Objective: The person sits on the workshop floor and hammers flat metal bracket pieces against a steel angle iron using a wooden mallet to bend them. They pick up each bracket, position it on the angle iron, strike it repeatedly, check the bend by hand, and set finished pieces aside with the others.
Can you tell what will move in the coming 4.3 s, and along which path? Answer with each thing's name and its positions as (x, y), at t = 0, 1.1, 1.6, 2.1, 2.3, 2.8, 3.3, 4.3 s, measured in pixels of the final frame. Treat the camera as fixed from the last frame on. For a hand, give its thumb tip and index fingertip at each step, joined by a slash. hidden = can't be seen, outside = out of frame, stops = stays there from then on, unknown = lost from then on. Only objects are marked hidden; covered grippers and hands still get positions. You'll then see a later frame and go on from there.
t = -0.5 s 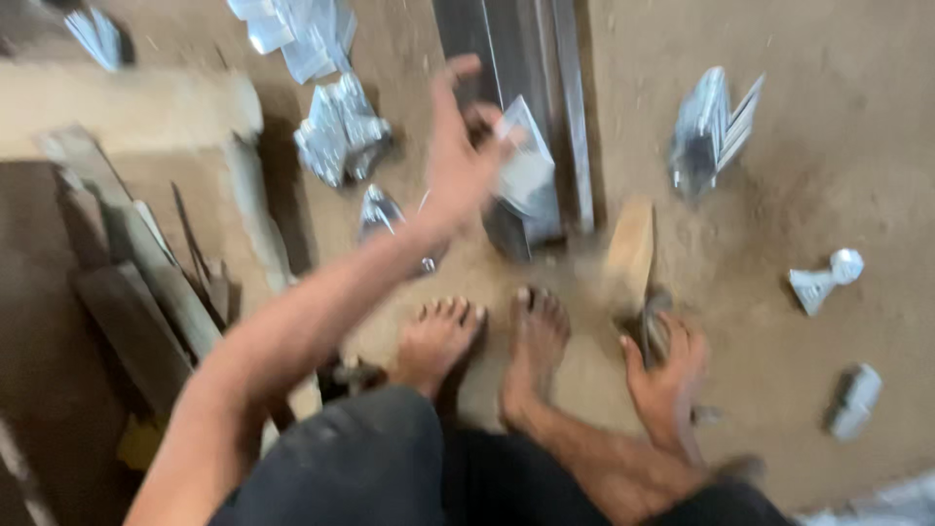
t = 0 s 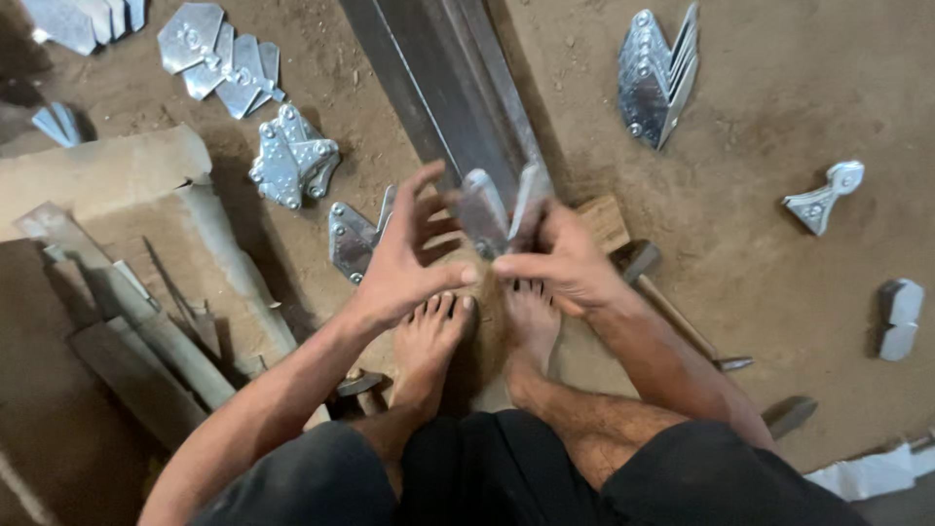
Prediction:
V-shaped shiny metal bracket: (501, 213) (668, 98) (653, 110) stops
V-shaped shiny metal bracket: (361, 238) (361, 238) (369, 236) (387, 228) (385, 224) (491, 162) (448, 114) (454, 106)
wooden mallet: (603, 231) (603, 231) (603, 231) (603, 231) (603, 231) (603, 231) (585, 248) (773, 219)
left hand: (485, 275)/(447, 175) (360, 250)/(332, 200) (371, 262)/(323, 220) (372, 256)/(342, 218) (374, 251)/(358, 234) (457, 186)/(452, 158) (421, 136)/(415, 110) (431, 125)/(420, 96)
right hand: (498, 265)/(496, 212) (625, 148)/(662, 113) (622, 161)/(662, 134) (545, 226)/(561, 210) (530, 233)/(539, 221) (522, 188)/(515, 189) (589, 283)/(615, 256) (612, 269)/(615, 262)

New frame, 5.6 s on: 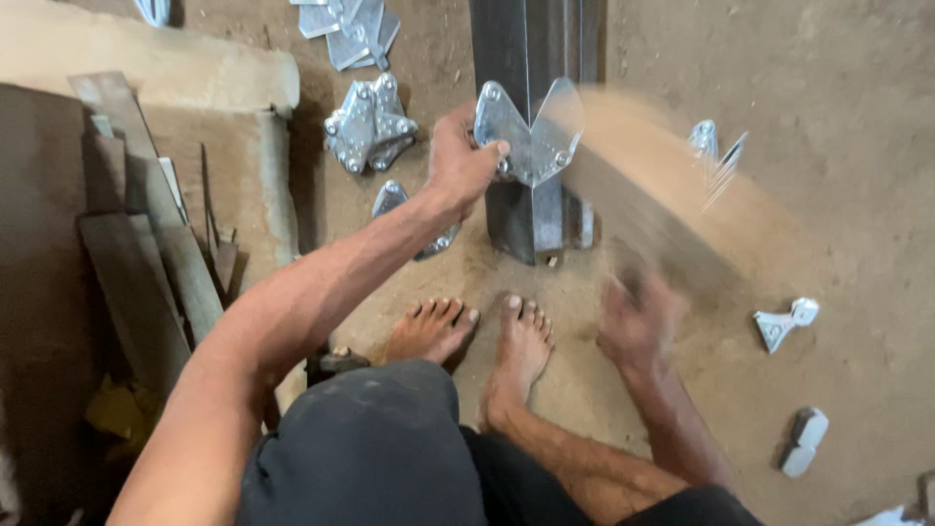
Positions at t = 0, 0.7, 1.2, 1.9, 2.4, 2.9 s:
wooden mallet: (657, 197) (706, 285) (837, 172) (834, 207) (801, 242) (823, 159)
left hand: (506, 146)/(508, 116) (506, 146)/(510, 118) (502, 146)/(503, 121) (514, 152)/(501, 126) (513, 157)/(492, 125) (511, 159)/(490, 129)
right hand: (633, 296)/(637, 287) (622, 316)/(629, 304) (682, 351)/(663, 325) (696, 327)/(670, 325) (700, 279)/(657, 284) (686, 271)/(666, 277)

